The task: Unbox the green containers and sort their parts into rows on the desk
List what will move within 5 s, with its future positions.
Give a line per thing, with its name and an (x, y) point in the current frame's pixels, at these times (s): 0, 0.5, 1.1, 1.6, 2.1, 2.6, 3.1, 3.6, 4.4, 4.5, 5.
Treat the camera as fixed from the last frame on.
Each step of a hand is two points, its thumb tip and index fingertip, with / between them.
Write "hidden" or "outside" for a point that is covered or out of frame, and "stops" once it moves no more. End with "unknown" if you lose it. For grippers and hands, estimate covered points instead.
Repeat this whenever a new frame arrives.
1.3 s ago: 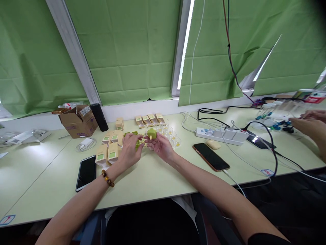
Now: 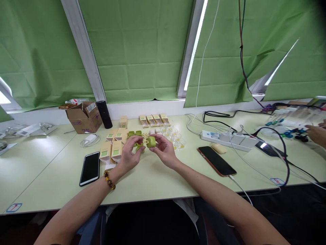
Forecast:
green plastic container half: (151, 142) (151, 143) (149, 145) (148, 144) (146, 145) (147, 149) (145, 146) (137, 136) (136, 135) stops
left hand: (144, 147)/(144, 139) (144, 146)/(146, 142) (143, 146)/(146, 148) (148, 150)/(147, 137) (146, 149)/(145, 142) (146, 154)/(149, 149) (142, 149)/(144, 144) (138, 141)/(135, 131) (137, 138)/(135, 131) (134, 135)/(136, 132) (130, 133)/(138, 135)
right hand: (149, 148)/(150, 137) (149, 149)/(149, 139) (148, 150)/(147, 140) (150, 147)/(148, 138) (152, 144)/(149, 145) (148, 148)/(148, 150) (149, 145)/(151, 146) (150, 142)/(149, 145) (147, 142)/(147, 144) (149, 140)/(147, 142) (146, 153)/(143, 153)

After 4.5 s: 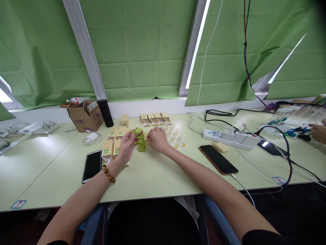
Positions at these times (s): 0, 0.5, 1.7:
green plastic container half: (138, 132) (136, 132) (135, 145)
left hand: (136, 133)/(138, 130) (132, 132)/(140, 134) (137, 151)/(129, 151)
right hand: (150, 138)/(149, 141) (147, 152)/(145, 152) (144, 164)/(142, 166)

